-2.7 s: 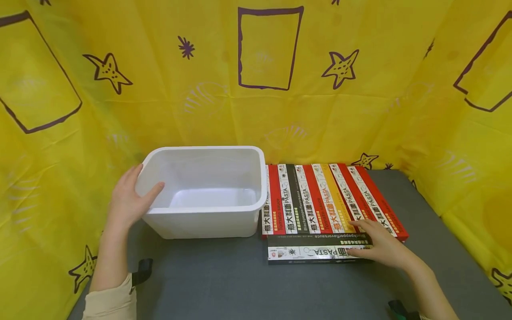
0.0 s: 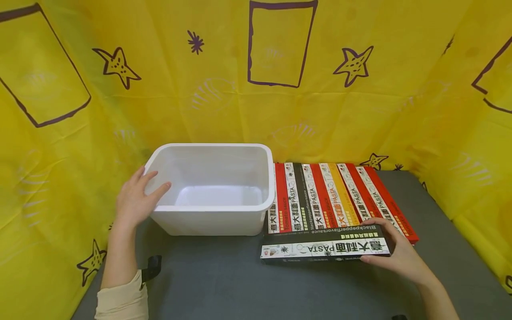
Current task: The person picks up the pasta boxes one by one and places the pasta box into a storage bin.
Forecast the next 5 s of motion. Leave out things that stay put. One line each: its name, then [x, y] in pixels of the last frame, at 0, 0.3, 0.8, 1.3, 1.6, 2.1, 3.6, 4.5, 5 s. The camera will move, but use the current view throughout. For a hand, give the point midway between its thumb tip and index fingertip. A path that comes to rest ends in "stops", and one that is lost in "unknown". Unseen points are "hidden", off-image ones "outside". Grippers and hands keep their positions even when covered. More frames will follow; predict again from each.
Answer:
black pasta box: [325, 244] [323, 242] [320, 245] [312, 224] [295, 193] [275, 188] [245, 192] [214, 204] [214, 204]
right hand: [363, 240] [361, 236] [361, 238] [371, 212] [350, 187] [319, 178] [273, 175] [264, 188] [278, 189]

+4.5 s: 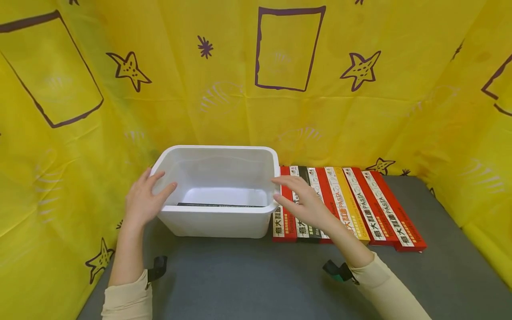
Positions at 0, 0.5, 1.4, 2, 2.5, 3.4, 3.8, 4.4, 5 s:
red pasta box: [391, 207] [391, 207] [391, 207] [391, 207] [393, 207] [391, 206] [398, 203] [400, 201] [404, 189]
right hand: [270, 190] [284, 192] [321, 203] [366, 213] [396, 229] [404, 239] [421, 227] [423, 217] [433, 207]

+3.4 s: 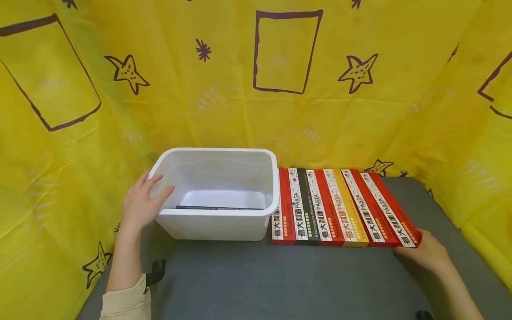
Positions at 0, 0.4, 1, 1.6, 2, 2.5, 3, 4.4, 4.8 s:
red pasta box: [390, 208] [396, 205] [398, 202] [402, 191] [375, 180] [324, 175] [282, 182] [251, 187] [237, 185]
right hand: [403, 241] [419, 229] [422, 219] [432, 209] [413, 195] [372, 182] [321, 182] [274, 173] [266, 174]

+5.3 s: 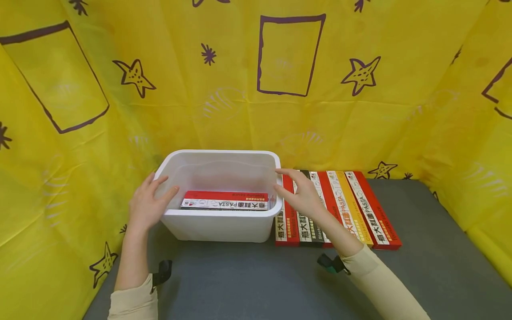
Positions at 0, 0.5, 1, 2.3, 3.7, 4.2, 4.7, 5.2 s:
right hand: [273, 179] [289, 187] [312, 200] [371, 220] [378, 237] [382, 235] [391, 225] [393, 220]

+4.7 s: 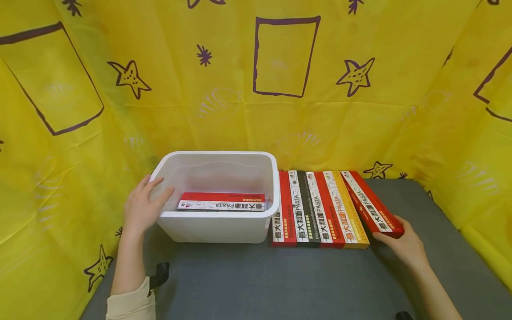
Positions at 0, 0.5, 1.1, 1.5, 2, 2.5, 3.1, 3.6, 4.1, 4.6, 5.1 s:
red pasta box: [370, 204] [373, 201] [376, 201] [378, 201] [381, 194] [360, 185] [324, 181] [289, 193] [270, 193] [259, 192] [250, 196]
right hand: [387, 225] [389, 219] [394, 213] [397, 211] [404, 207] [392, 199] [368, 191] [336, 190] [317, 186] [302, 180] [282, 182]

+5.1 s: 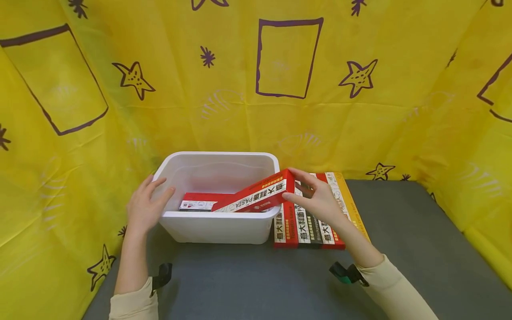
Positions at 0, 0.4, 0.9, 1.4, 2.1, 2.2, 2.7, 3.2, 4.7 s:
red pasta box: [252, 196] [237, 197] [220, 208] stops
right hand: [284, 183] [270, 188] [270, 194] [282, 197] [307, 212] [313, 214] [337, 221] [348, 226] [354, 232]

